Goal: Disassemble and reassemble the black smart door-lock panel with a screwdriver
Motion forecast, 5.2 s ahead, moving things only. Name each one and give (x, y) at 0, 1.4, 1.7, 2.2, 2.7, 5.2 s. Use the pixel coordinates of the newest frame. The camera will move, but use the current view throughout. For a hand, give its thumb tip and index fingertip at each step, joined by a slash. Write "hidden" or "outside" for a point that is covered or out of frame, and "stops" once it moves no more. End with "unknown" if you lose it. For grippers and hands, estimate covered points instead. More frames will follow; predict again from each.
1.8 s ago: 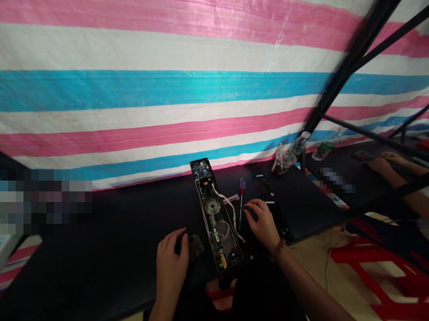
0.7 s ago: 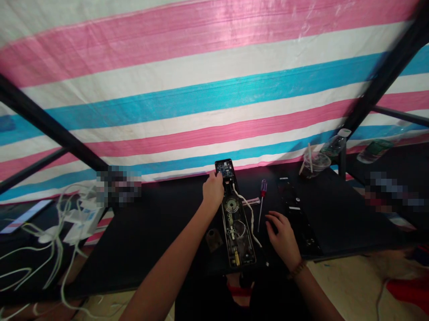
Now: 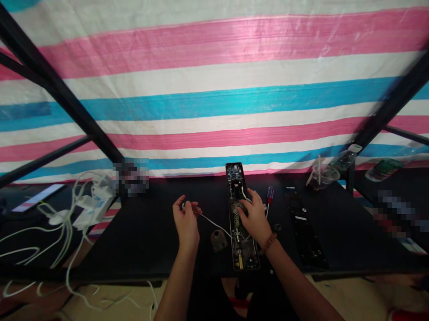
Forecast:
white connector cable: (244, 193) (244, 193) (244, 193) (244, 193) (259, 211) (288, 220)
left hand: (191, 200)/(184, 197) (233, 228)/(227, 214) (233, 227)/(227, 214) (234, 226)/(225, 215) (234, 225)/(227, 214) (229, 252)/(223, 218)
right hand: (241, 207)/(238, 203) (233, 197)/(229, 195) (234, 195)/(230, 195) (218, 201)/(219, 200) (240, 184)/(239, 180) (251, 206)/(245, 195)

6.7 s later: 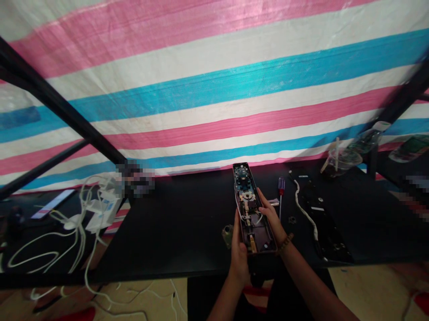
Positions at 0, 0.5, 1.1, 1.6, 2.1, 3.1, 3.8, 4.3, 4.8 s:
left hand: (242, 243)/(238, 211) (244, 225)/(239, 210) (245, 222)/(238, 209) (244, 220)/(236, 208) (246, 220)/(239, 208) (243, 240)/(234, 208) (258, 244)/(237, 211) (246, 225)/(238, 209) (242, 221)/(240, 214)

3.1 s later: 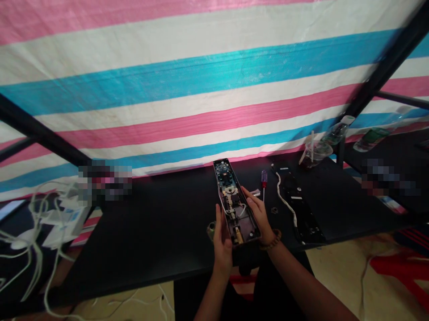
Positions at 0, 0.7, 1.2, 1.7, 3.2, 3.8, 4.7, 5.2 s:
small metal ring: (274, 210) (274, 210) (274, 210) (274, 210) (274, 210) (274, 210) (267, 199) (263, 193)
left hand: (227, 238)/(218, 206) (241, 239)/(221, 208) (230, 222)/(222, 206) (226, 218)/(224, 211) (218, 228)/(218, 207) (228, 226)/(221, 208) (220, 228)/(217, 219) (216, 228)/(212, 219)
right hand: (246, 197)/(241, 188) (243, 200)/(240, 187) (244, 205)/(240, 188) (245, 207)/(240, 191) (245, 198)/(240, 189) (242, 206)/(239, 187) (265, 195)/(258, 186) (256, 197)/(252, 195)

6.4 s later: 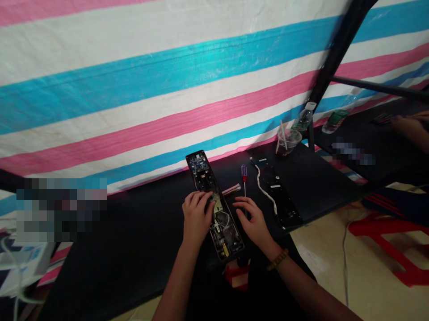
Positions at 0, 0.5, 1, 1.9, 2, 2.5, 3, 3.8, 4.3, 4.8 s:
left hand: (212, 201)/(213, 193) (214, 214)/(200, 205) (213, 220)/(203, 209) (214, 220)/(204, 208) (215, 220)/(203, 209) (215, 223)/(204, 210) stops
right hand: (238, 210)/(232, 207) (231, 198)/(224, 195) (196, 187)/(198, 189) (203, 189)/(200, 190) (203, 189)/(200, 190) (205, 190)/(201, 191) (205, 191)/(199, 187) (196, 184)/(187, 187) (194, 168)/(191, 170) (194, 174)/(193, 177)

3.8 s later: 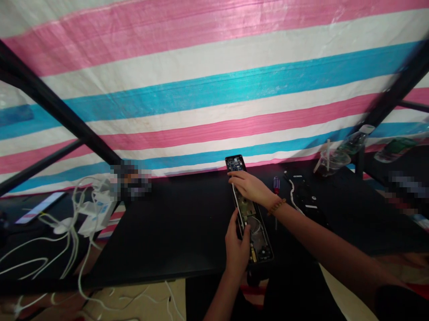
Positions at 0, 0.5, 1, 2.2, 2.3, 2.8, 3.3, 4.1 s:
white connector cable: (293, 198) (293, 198) (293, 198) (293, 198) (293, 198) (293, 198) (296, 207) (267, 193)
left hand: (245, 225)/(237, 210) (246, 224)/(235, 209) (246, 224)/(236, 209) (244, 226)/(233, 211) (233, 228)/(227, 216) (190, 209)/(188, 206) (249, 212)/(231, 202) (249, 216)/(234, 204)
right hand: (234, 183)/(225, 183) (232, 168)/(230, 170) (230, 174)/(229, 176) (238, 177)/(234, 176) (248, 186)/(243, 185) (287, 220)/(282, 219) (287, 176)/(288, 173) (246, 170)/(243, 173)

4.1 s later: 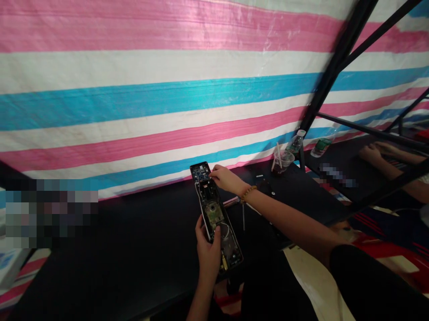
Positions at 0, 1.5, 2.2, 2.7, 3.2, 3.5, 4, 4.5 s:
white connector cable: (233, 199) (225, 197) (229, 205) (226, 212) (215, 218) (207, 223) (209, 224) (214, 226)
black flat back cover plate: (271, 197) (271, 197) (271, 197) (271, 197) (271, 197) (271, 197) (268, 211) (268, 212)
left hand: (217, 226)/(202, 216) (223, 232)/(203, 217) (96, 210)/(80, 211) (131, 204)/(130, 203) (212, 235)/(222, 231) (201, 239)/(206, 230) (204, 256)/(196, 242) (217, 252)/(206, 235)
right hand: (211, 178)/(209, 182) (208, 181)/(207, 183) (226, 208)/(223, 198) (228, 223)/(228, 209) (283, 229)/(283, 218) (291, 247)/(291, 230) (282, 236)/(280, 230) (282, 238)/(281, 231)

